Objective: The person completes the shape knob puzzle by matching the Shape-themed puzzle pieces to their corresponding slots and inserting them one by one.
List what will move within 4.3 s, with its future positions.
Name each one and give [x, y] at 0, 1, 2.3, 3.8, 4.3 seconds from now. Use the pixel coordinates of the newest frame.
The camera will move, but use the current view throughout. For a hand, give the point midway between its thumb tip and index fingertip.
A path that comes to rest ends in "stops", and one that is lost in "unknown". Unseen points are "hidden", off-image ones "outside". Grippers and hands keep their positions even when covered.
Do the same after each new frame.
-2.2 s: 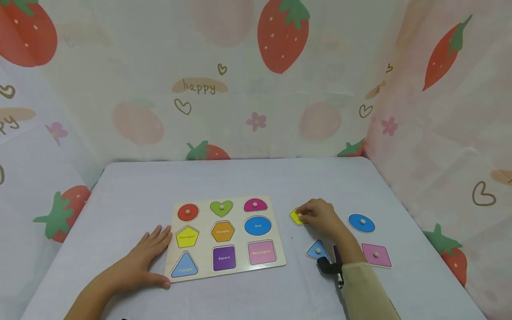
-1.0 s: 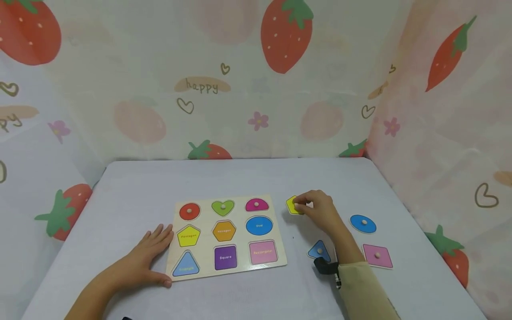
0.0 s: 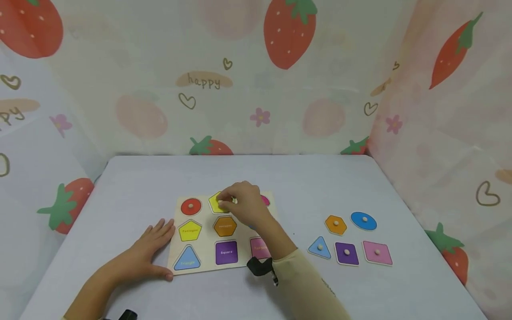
yellow pentagon puzzle piece: [220, 203] [191, 224] [190, 232] stops
right hand: [218, 199] [190, 216] [188, 224] [245, 200] [286, 197]

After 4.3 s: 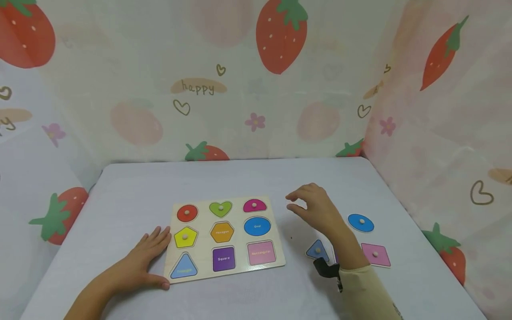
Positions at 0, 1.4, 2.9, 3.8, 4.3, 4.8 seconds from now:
orange hexagon puzzle piece: hidden [333, 228] [331, 222] [316, 204] [289, 195] [256, 202]
right hand: [282, 201] [323, 219] [322, 217] [307, 200] [281, 191] [252, 198]

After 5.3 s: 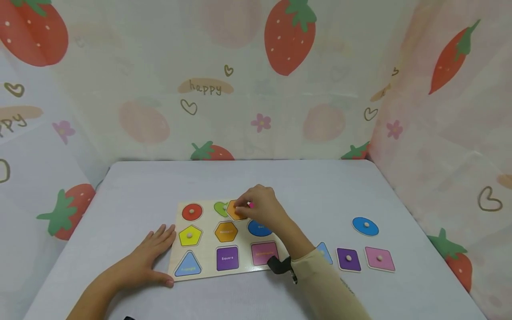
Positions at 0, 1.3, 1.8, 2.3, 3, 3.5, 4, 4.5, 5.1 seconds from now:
orange hexagon puzzle piece: [238, 210] [226, 232] stops
right hand: [234, 205] [221, 225] [221, 225] [221, 226] [239, 217] [274, 207] [315, 204] [333, 205] [349, 210]

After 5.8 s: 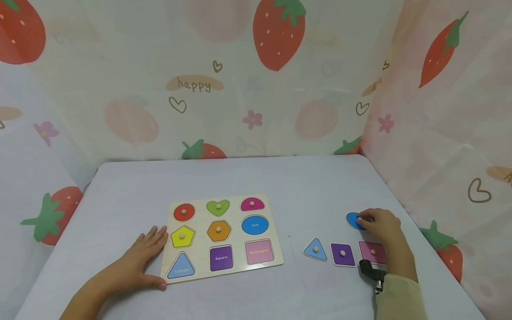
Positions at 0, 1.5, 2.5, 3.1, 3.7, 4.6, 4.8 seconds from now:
blue oval puzzle piece: [359, 220] [315, 200] [255, 217] [254, 225] stops
right hand: [348, 214] [309, 195] [253, 211] [251, 218] [250, 219] [256, 218] [267, 218]

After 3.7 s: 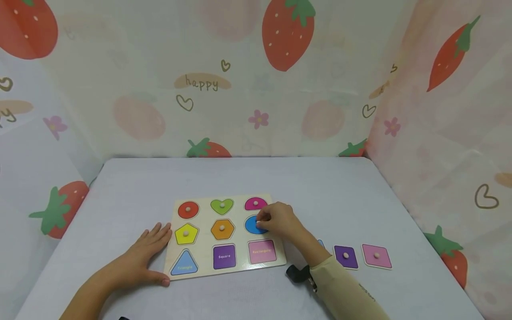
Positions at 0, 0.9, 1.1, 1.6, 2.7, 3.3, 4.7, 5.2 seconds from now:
light blue triangle puzzle piece: [321, 245] [321, 245] [321, 245] [321, 245] [320, 252] [320, 252] [308, 237] [289, 230]
right hand: [254, 219] [259, 218] [271, 218] [297, 224] [312, 242] [311, 245] [299, 232] [282, 224]

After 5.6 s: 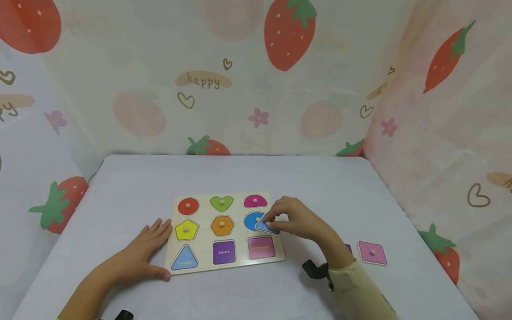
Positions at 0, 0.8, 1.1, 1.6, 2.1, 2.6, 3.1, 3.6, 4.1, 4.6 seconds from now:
light blue triangle puzzle piece: [267, 224] [229, 226] [214, 231] [192, 243] [185, 251] [184, 260] stops
right hand: [262, 221] [227, 222] [212, 228] [192, 237] [185, 245] [183, 251] [183, 253] [183, 253] [185, 251] [215, 227]

